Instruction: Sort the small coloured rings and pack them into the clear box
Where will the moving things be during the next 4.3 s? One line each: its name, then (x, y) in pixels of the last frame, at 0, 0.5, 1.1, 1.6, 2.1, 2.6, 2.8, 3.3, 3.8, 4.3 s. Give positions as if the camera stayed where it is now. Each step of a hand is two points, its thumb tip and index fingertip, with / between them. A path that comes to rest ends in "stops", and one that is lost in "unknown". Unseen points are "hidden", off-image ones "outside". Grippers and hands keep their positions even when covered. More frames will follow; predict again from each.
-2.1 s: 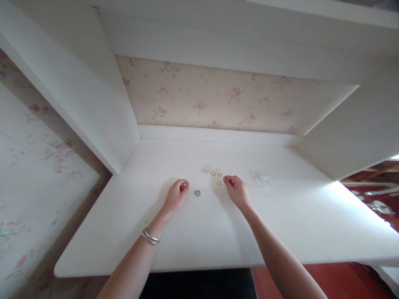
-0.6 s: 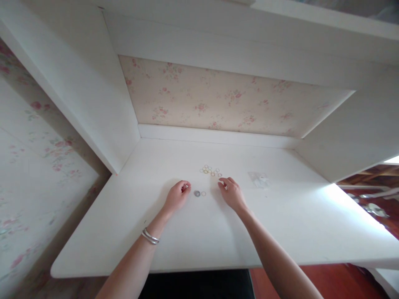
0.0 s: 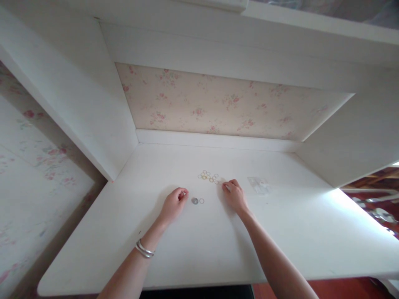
small pink ring: (223, 184) (223, 185) (207, 197) (201, 200) (202, 200) (202, 200) (202, 200) (202, 200) hidden hidden
small pink ring: (218, 183) (218, 183) (218, 183) (218, 183) (218, 183) (220, 182) (219, 187) (203, 196) (204, 201) (202, 199)
left hand: (187, 194)/(188, 194) (188, 194)/(189, 194) (187, 194)/(189, 194) (188, 194)/(189, 194) (197, 192)/(197, 192) (222, 184)/(221, 184) (221, 189)/(220, 191) (206, 196)/(207, 200) (208, 198)/(208, 202) (187, 190)/(185, 191)
right hand: (225, 186)/(222, 185) (224, 185)/(222, 186) (209, 198)/(206, 200) (204, 201)/(201, 202) (240, 189)/(235, 190) (240, 188)/(235, 188) (240, 188)/(235, 188) (238, 189)/(233, 189) (237, 189)/(233, 190) (229, 192)/(225, 192)

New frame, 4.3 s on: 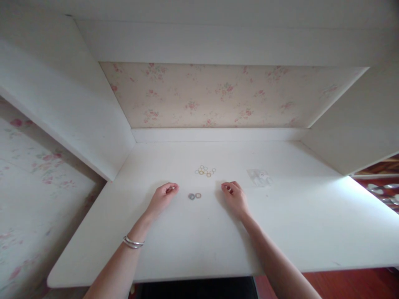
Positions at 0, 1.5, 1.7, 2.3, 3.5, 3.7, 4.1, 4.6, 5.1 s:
small yellow ring: (201, 173) (201, 173) (201, 173) (201, 176) (207, 195) stops
left hand: (179, 187)/(179, 188) (179, 189)/(180, 190) (181, 189)/(182, 189) (203, 180)/(204, 177) (209, 196)/(209, 199) (200, 185)/(201, 186) (188, 185)/(188, 185) stops
right hand: (224, 186)/(221, 187) (211, 196)/(207, 197) (214, 194)/(210, 192) (216, 192)/(211, 192) (219, 190)/(214, 191) (219, 190)/(214, 191) (213, 182)/(211, 176) (212, 178)/(209, 178) (214, 178)/(211, 178)

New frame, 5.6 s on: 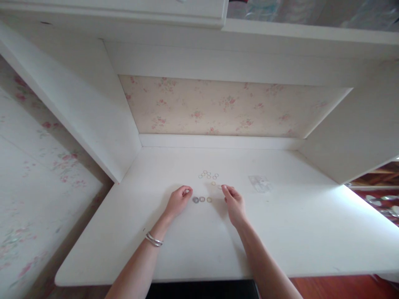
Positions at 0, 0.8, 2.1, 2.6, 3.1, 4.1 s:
small pink ring: (220, 187) (202, 200) stops
small yellow ring: (213, 184) (213, 184) (213, 184) (215, 186) (213, 200) (213, 200)
left hand: (192, 191)/(193, 192) (191, 192)/(192, 192) (210, 187)/(210, 186) (216, 188)/(216, 189) (213, 200)/(214, 203) (207, 197)/(206, 196)
right hand: (224, 187)/(220, 187) (203, 202)/(201, 201) (229, 188)/(225, 188) (232, 188)/(227, 188) (230, 188)/(226, 189) (226, 191)/(222, 191)

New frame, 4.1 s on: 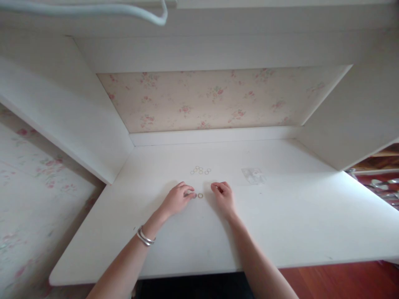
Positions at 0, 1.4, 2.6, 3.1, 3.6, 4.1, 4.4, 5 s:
small yellow ring: (201, 172) (199, 195) (201, 194) (201, 194) hidden hidden hidden hidden
small yellow ring: (195, 170) (195, 170) (196, 170) (197, 180) (201, 195) stops
left hand: (194, 194)/(195, 193) (175, 191)/(178, 191) (197, 170)/(197, 172) (196, 182)/(198, 182) (199, 194)/(202, 196) (197, 190)/(198, 192) (182, 189)/(182, 191) (179, 190)/(181, 191)
right hand: (214, 186)/(211, 187) (200, 197)/(196, 198) (215, 186)/(212, 187) (215, 186)/(211, 187) (215, 187)/(211, 188) (214, 186)/(211, 188) (211, 187)/(207, 189) (206, 175)/(205, 176)

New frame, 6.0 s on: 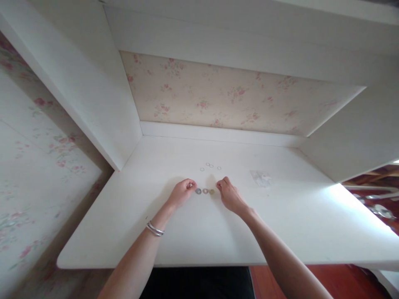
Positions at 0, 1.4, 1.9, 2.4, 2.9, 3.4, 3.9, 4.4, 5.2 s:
small pink ring: (217, 184) (206, 190) (206, 190) (206, 190) hidden hidden hidden hidden hidden
small pink ring: (208, 164) (208, 164) (207, 165) (206, 170) (206, 191) stops
small pale green ring: (202, 169) (202, 169) (202, 169) (202, 169) (202, 169) (202, 169) (202, 169) (205, 173) (221, 189)
left hand: (197, 185)/(197, 187) (202, 183)/(201, 185) (211, 165)/(211, 164) (211, 170)/(210, 171) (210, 190)/(211, 191) (202, 183)/(201, 183) (192, 184)/(191, 186) stops
right hand: (219, 186)/(218, 188) (228, 184)/(224, 186) (232, 182)/(227, 183) (233, 181)/(227, 183) (232, 182)/(227, 184) (230, 183)/(225, 185) (218, 184)/(215, 185) (207, 175)/(205, 178) (224, 188)/(221, 191)

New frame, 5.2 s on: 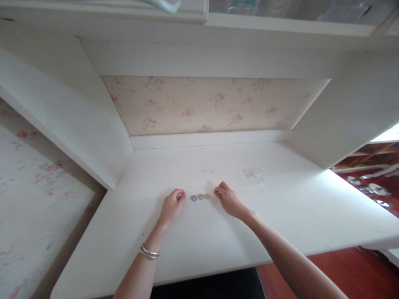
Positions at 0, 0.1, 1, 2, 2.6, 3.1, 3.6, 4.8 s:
small pale green ring: (204, 171) (204, 171) (205, 171) (213, 196) (213, 196) (213, 196) (213, 196) hidden
small pale green ring: (212, 171) (212, 171) (212, 171) (212, 171) (212, 171) (212, 171) (215, 176) (213, 196)
left hand: (185, 194)/(186, 196) (185, 194)/(185, 196) (207, 175)/(207, 173) (216, 196)/(217, 198) (208, 185)/(208, 186) (191, 188)/(190, 189) stops
right hand: (217, 192)/(215, 195) (217, 195)/(214, 198) (232, 191)/(228, 193) (232, 192)/(227, 193) (231, 192)/(226, 193) (218, 182)/(215, 176) (216, 178)/(215, 181) (253, 173)/(257, 165)

